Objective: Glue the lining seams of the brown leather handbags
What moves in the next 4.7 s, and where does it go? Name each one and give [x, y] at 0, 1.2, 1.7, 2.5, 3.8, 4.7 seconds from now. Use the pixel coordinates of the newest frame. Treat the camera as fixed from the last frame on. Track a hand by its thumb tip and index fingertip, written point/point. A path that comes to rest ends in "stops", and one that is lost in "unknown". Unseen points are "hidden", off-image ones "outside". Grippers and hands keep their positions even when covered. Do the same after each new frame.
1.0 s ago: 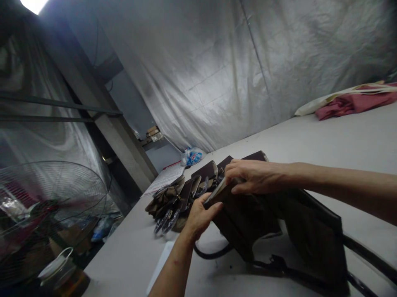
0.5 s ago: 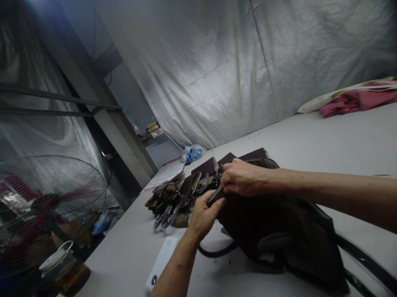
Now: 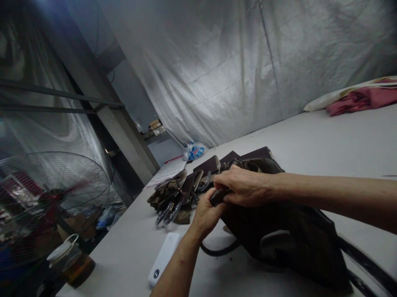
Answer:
left hand: [232, 203]/[228, 194] [227, 199]/[230, 194] [223, 192]/[231, 194] [227, 194]/[234, 197] [234, 192]/[239, 199] [241, 181]/[241, 181]
right hand: [227, 196]/[222, 194] [231, 192]/[224, 198] [230, 190]/[227, 193] [246, 175]/[237, 176] [252, 166]/[239, 168] [248, 172]/[240, 170]

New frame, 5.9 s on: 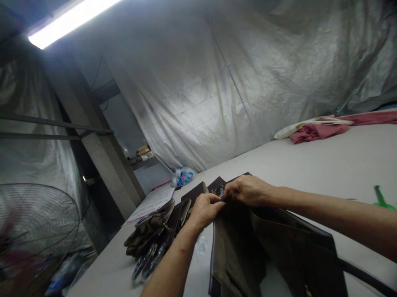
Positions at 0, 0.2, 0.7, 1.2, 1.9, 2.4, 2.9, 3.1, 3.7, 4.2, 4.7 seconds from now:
brown leather handbag: [270, 249] [270, 250] [267, 256] [272, 253] [240, 240] [236, 242] [235, 246] [235, 247] [237, 253] [251, 254] [251, 254]
left hand: [225, 205]/[226, 206] [224, 205]/[226, 205] [224, 206]/[225, 206] [218, 204]/[215, 207] [222, 223]/[223, 204] [212, 202]/[211, 207] [209, 202]/[208, 207] [208, 202]/[208, 207] [212, 203]/[211, 207] [207, 219]/[204, 207] [219, 207]/[215, 205]
right hand: [237, 194]/[226, 198] [237, 196]/[229, 200] [228, 197]/[233, 199] [233, 187]/[229, 186] [253, 201]/[242, 189] unknown

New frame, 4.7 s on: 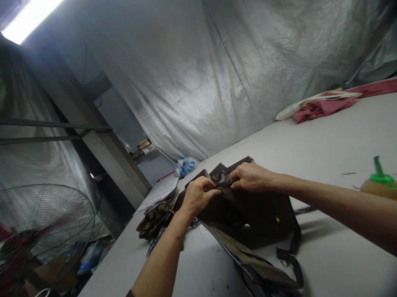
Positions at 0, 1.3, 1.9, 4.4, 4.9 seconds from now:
brown leather handbag: [249, 229] [264, 231] [263, 218] [259, 190] [260, 196]
left hand: [218, 191]/[215, 190] [212, 202]/[211, 195] [219, 186]/[220, 185] [209, 211]/[206, 205] [223, 220]/[222, 210]

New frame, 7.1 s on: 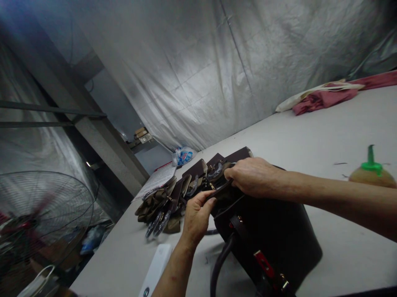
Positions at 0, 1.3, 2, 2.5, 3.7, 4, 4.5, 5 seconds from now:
brown leather handbag: [265, 231] [271, 222] [271, 220] [268, 218] [262, 218] [257, 215] [252, 203] [268, 208]
left hand: [216, 199]/[219, 194] [227, 188]/[225, 196] [228, 188]/[226, 197] [241, 176]/[242, 177] [241, 180]/[238, 179] [242, 173]/[242, 172] [219, 176]/[216, 177] [227, 173]/[231, 161]
right hand: [237, 179]/[235, 183] [249, 167]/[243, 168] [247, 167]/[243, 171] [241, 162]/[239, 166] [254, 163]/[252, 166] [244, 163]/[243, 163] [255, 162]/[257, 168] [271, 172]/[261, 165]

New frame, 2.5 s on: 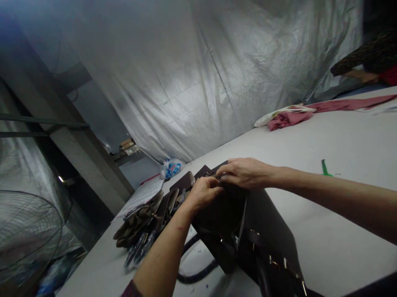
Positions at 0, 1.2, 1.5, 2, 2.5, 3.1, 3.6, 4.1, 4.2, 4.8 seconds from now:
brown leather handbag: [249, 233] [245, 232] [240, 229] [236, 217] [249, 222] [249, 222] [249, 220] [249, 222] [249, 220] [251, 223]
left hand: [224, 190]/[225, 191] [224, 194]/[222, 193] [225, 186]/[225, 185] [204, 189]/[202, 192] [212, 187]/[215, 175] [216, 180]/[213, 184] [216, 179]/[213, 184] [214, 179]/[211, 181] [213, 180]/[209, 175] [226, 180]/[229, 181]
right hand: [224, 176]/[222, 180] [235, 177]/[233, 179] [226, 177]/[226, 177] [234, 176]/[237, 182] [249, 186]/[241, 179] [252, 181]/[249, 177] [250, 177]/[253, 178] [266, 181]/[256, 174] [264, 182]/[257, 178] [261, 180]/[258, 179]

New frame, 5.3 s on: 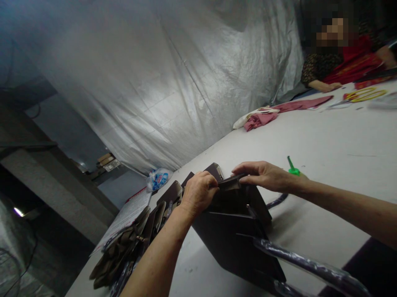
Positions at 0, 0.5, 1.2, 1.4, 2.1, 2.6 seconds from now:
left hand: [217, 188]/[217, 188] [208, 185]/[209, 184] [198, 193]/[193, 195] [203, 191]/[199, 194] [213, 193]/[210, 193] [216, 196]/[215, 203]

